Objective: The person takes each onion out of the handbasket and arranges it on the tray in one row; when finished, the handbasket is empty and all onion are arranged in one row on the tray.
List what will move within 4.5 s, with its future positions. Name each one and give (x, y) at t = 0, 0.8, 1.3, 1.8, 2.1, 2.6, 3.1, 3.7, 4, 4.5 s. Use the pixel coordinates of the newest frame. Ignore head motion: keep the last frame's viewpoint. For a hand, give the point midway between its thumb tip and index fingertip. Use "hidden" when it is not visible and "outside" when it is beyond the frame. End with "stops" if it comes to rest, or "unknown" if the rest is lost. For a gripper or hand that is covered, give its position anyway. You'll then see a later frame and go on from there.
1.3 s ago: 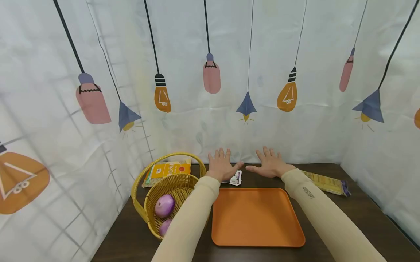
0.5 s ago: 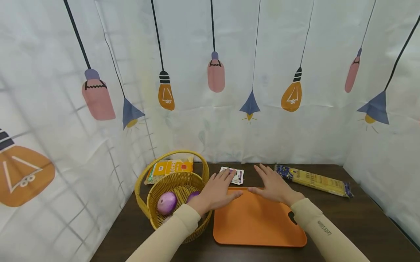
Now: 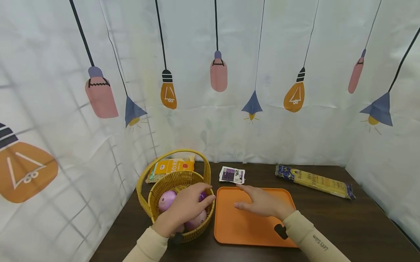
purple onion: (195, 219) (195, 219) (195, 219) (193, 217) (192, 218) (192, 219) (192, 217) (197, 208) (201, 204) (214, 198)
left hand: (207, 194) (122, 192) (136, 197) (139, 201) (139, 201) (139, 201) (139, 201) (144, 203) stops
right hand: (230, 196) (191, 206) (183, 214) (184, 216) (184, 217) (182, 220) (184, 218) (188, 208) (193, 203) (209, 197)

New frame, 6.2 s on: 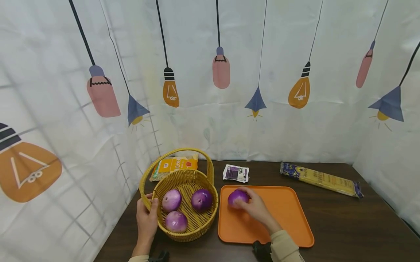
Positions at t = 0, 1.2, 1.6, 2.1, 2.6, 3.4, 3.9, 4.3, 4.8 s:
purple onion: (238, 199) (233, 201) (232, 200) stops
right hand: (230, 196) (227, 201) (227, 202) (225, 202) (226, 201) (221, 195) (196, 206) (176, 214) (167, 221)

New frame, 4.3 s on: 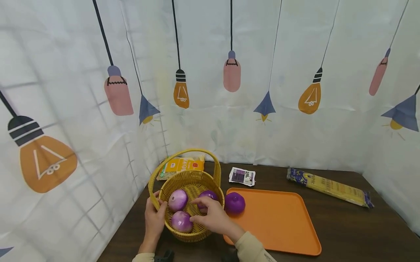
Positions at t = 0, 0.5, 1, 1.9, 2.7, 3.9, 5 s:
purple and white onion: (182, 222) (182, 222) (182, 221) (184, 219) (185, 213) (203, 205) (237, 200)
right hand: (183, 214) (174, 220) (172, 223) (174, 222) (174, 215) (194, 206) (229, 201)

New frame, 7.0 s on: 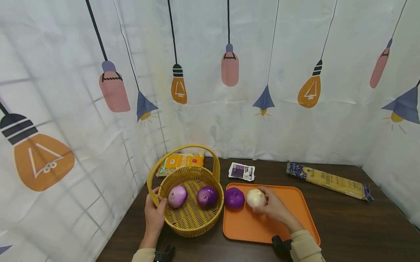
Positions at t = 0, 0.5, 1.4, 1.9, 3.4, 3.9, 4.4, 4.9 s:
dark purple and white onion: (207, 197) (207, 197) (207, 197) (207, 197) (207, 197) (205, 197) (202, 199) (196, 204)
right hand: (250, 200) (249, 202) (249, 202) (254, 195) (198, 190) (191, 190) (189, 194) (185, 204)

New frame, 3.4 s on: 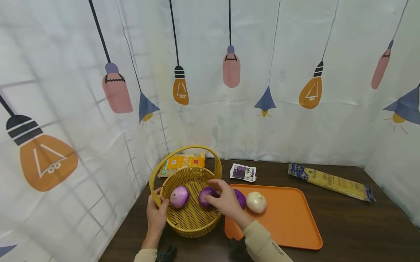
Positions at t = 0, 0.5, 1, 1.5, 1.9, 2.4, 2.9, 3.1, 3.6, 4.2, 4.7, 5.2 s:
dark purple and white onion: (208, 198) (206, 198) (203, 199) (198, 204) (195, 208) (195, 208) (197, 203) (197, 201) (201, 198) (205, 198) (223, 193) (237, 195)
right hand: (200, 191) (192, 190) (191, 194) (187, 204) (186, 212) (184, 208) (188, 204) (188, 201) (190, 199) (194, 200) (214, 194) (230, 195)

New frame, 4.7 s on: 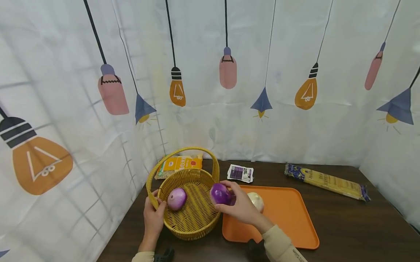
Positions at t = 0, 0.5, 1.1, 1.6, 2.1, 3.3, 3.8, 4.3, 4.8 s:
dark purple and white onion: (220, 194) (235, 196) (250, 199) (264, 197) (277, 195) (279, 203) (278, 203) stops
right hand: (211, 196) (227, 196) (246, 199) (259, 197) (274, 196) (275, 204) stops

